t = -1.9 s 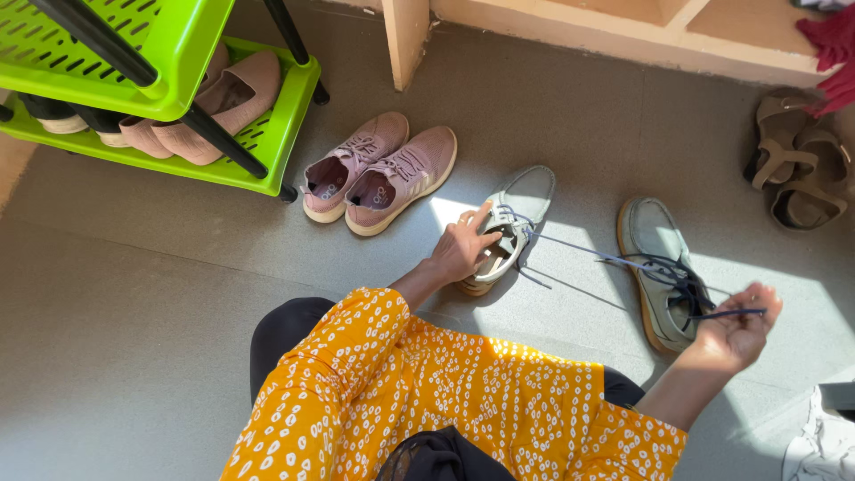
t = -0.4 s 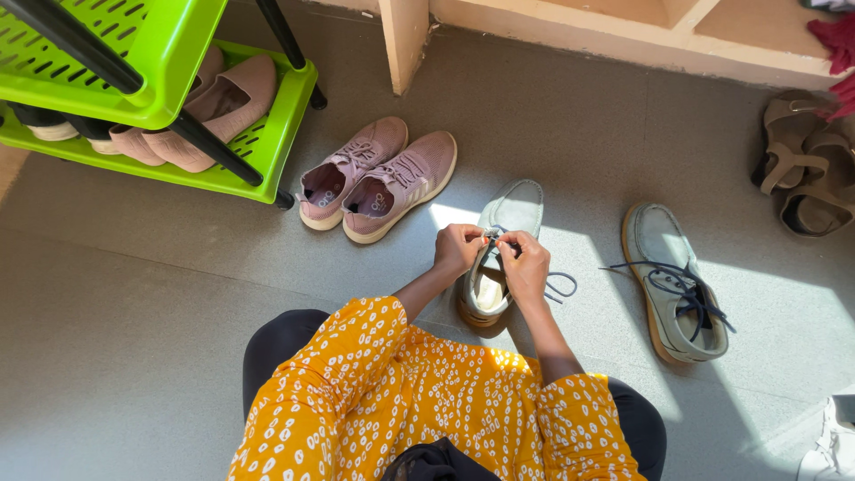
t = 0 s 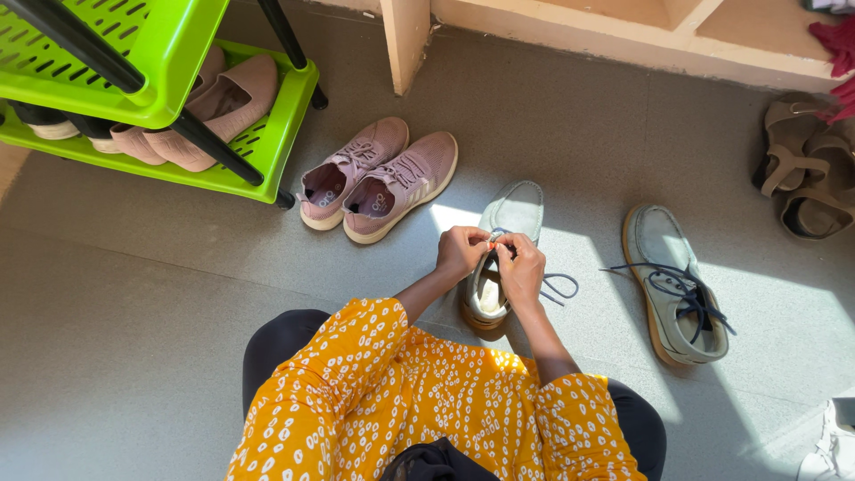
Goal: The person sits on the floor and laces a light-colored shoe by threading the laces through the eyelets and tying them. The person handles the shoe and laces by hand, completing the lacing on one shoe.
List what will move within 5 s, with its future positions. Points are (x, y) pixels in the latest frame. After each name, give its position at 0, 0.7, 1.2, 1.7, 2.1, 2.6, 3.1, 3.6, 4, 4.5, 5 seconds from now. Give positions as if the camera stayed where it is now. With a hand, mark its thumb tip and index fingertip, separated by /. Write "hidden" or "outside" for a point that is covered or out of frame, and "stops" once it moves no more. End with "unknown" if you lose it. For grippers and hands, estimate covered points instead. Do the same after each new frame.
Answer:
left hand: (489, 244)/(488, 238) (474, 220)/(478, 226) (453, 210)/(448, 189) (457, 214)/(452, 218) (479, 251)/(478, 223) (450, 234)/(453, 232) (497, 257)/(498, 237) (486, 243)/(484, 241) (474, 260)/(469, 256) (485, 246)/(482, 233) (491, 251)/(496, 232)
right hand: (500, 245)/(500, 242) (510, 247)/(514, 230) (542, 247)/(536, 237) (543, 258)/(540, 245) (530, 263)/(535, 259) (539, 257)/(539, 259) (536, 250)/(538, 257) (545, 245)/(555, 264) (577, 233)/(583, 255) (554, 233)/(551, 241) (540, 241)/(548, 234)

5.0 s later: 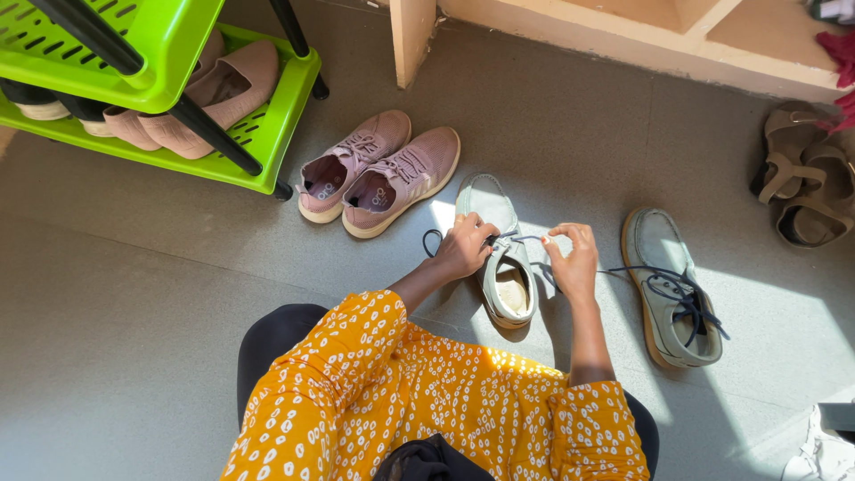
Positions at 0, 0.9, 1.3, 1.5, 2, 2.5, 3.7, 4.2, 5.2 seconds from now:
dark navy shoelace: (514, 240) (506, 244) (510, 239) (507, 240) (504, 240) (504, 242) (515, 248) (556, 251) (543, 256)
left hand: (492, 249)/(498, 230) (494, 260)/(495, 237) (499, 266)/(502, 235) (498, 260)/(496, 227) (493, 250)/(494, 229) (489, 253)/(495, 232) (489, 255)/(495, 229) (489, 258)/(494, 233) (488, 253)/(480, 248)
right hand: (542, 241)/(550, 235) (515, 248)/(519, 239) (515, 259)/(524, 237) (511, 255)/(519, 233) (517, 242)/(516, 234) (515, 247)/(518, 238) (558, 243)/(555, 256) (686, 246)/(676, 250) (572, 256)/(581, 243)

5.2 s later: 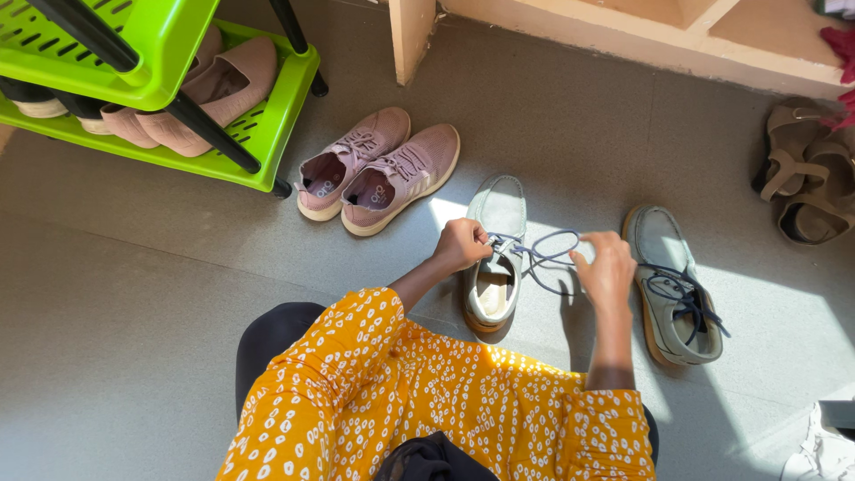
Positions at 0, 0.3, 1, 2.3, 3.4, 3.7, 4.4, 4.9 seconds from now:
light grey-green moccasin shoe: (496, 251) (495, 250) (499, 249) (489, 256) (502, 256) (494, 253) (499, 241) (508, 227)
dark navy shoelace: (544, 254) (528, 247) (515, 243) (512, 253) (521, 253) (517, 257) (524, 272) (506, 246)
left hand: (488, 250)/(480, 246) (487, 247)/(482, 241) (488, 250)/(492, 229) (507, 264)/(508, 258) (507, 253)/(509, 239) (512, 253)/(516, 228) (503, 256)/(496, 222) (498, 241)/(472, 201)
right hand: (572, 254)/(582, 241) (519, 263)/(523, 259) (528, 251)/(534, 221) (516, 260)/(519, 230) (575, 259)/(570, 252) (520, 260)/(529, 253) (549, 256)/(558, 253) (502, 261)/(507, 253)

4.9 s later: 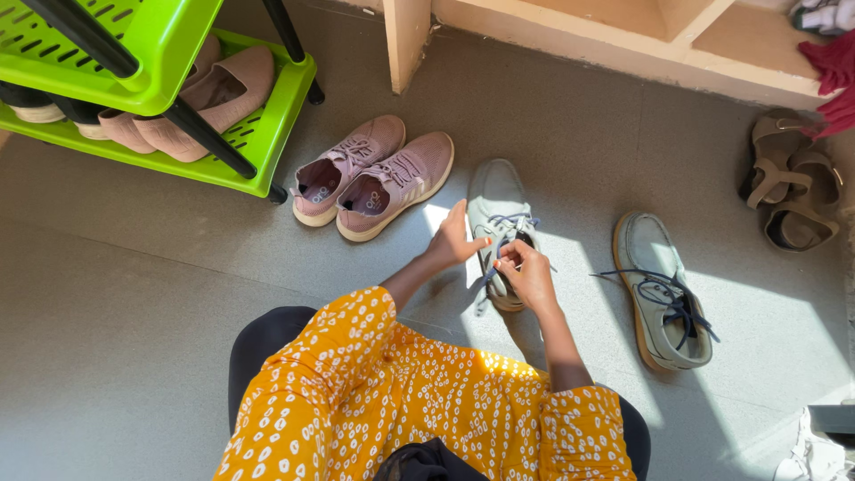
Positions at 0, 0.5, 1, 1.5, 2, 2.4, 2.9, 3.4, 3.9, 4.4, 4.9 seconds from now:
dark navy shoelace: (500, 249) (489, 250) (490, 246) (499, 230) (499, 227) (497, 232) (520, 235) (569, 247) (536, 249) (518, 230) (469, 242)
left hand: (491, 244)/(466, 204) (489, 250)/(477, 225) (472, 246)/(467, 226) (478, 249)/(472, 225) (480, 252)/(472, 225) (482, 251)/(474, 223) (480, 253)/(473, 227) (481, 254)/(473, 228) (512, 261)/(523, 219) (473, 207)/(464, 208) (382, 120)/(380, 149)
right hand: (496, 263)/(500, 255) (527, 245)/(532, 232) (518, 247)/(526, 229) (535, 244)/(543, 220) (536, 246)/(533, 218) (512, 258)/(495, 243) (551, 235)/(551, 233) (715, 262)/(721, 259) (569, 246)/(570, 239) (557, 237)/(553, 233) (513, 248)/(520, 221)

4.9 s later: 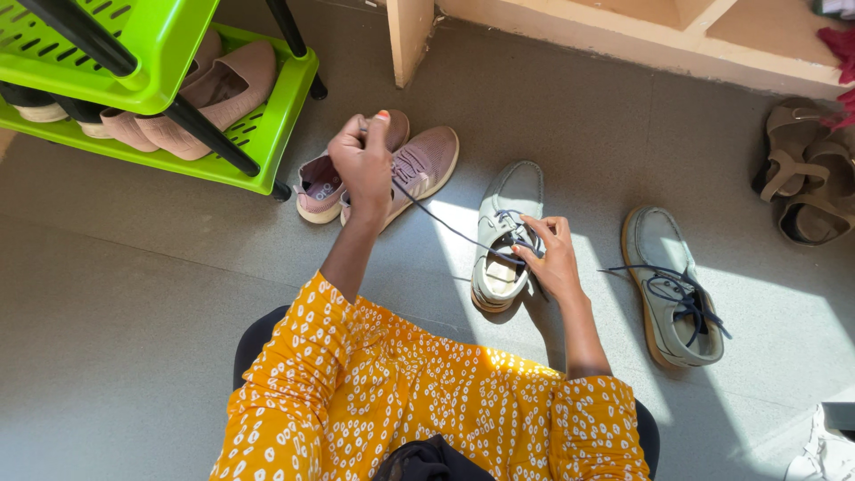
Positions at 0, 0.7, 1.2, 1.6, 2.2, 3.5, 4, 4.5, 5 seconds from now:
light grey-green moccasin shoe: (508, 235) (509, 237) (513, 238) (510, 239) (509, 237) (504, 245) (505, 245) (510, 254) (506, 254)
dark navy shoelace: (474, 242) (520, 234) (519, 233) (507, 231) (504, 230) (491, 232) (494, 232) (586, 247) (571, 270)
left hand: (386, 119)/(384, 149) (514, 214)/(511, 207) (504, 211)/(498, 215) (490, 203)/(487, 198) (484, 200)/(471, 206) (501, 268)/(494, 231) (493, 256)/(483, 242) (484, 253)/(475, 249) (482, 251)/(479, 247)
right hand: (519, 247)/(526, 220) (538, 245)/(542, 221) (542, 246)/(547, 219) (542, 246)/(546, 222) (546, 246)/(544, 226) (523, 248)/(527, 222) (525, 247)/(534, 248) (684, 244)/(686, 249) (531, 229)/(527, 226)

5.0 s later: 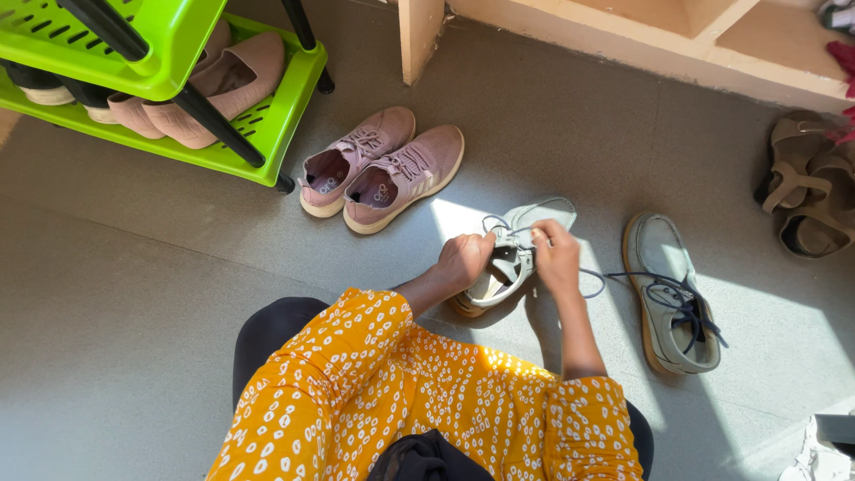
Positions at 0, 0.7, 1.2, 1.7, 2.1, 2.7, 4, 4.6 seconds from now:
light grey-green moccasin shoe: (513, 255) (516, 264) (516, 256) (519, 257) (512, 253) (499, 229) (520, 361) (520, 361)
dark navy shoelace: (577, 274) (574, 261) (602, 247) (600, 244) (619, 260) (595, 259) stops
left hand: (488, 250)/(486, 246) (482, 248)/(486, 242) (489, 250)/(494, 243) (487, 247)/(480, 235) (478, 243)/(470, 234) (481, 244)/(488, 200) (362, 329)/(354, 321) (369, 288)/(355, 269)
right hand: (539, 232)/(535, 228) (619, 236)/(633, 221) (568, 221)/(563, 217) (542, 260)/(553, 259) (754, 288)/(752, 298) (506, 255)/(533, 222) (585, 412)/(612, 391) outside/(718, 472)

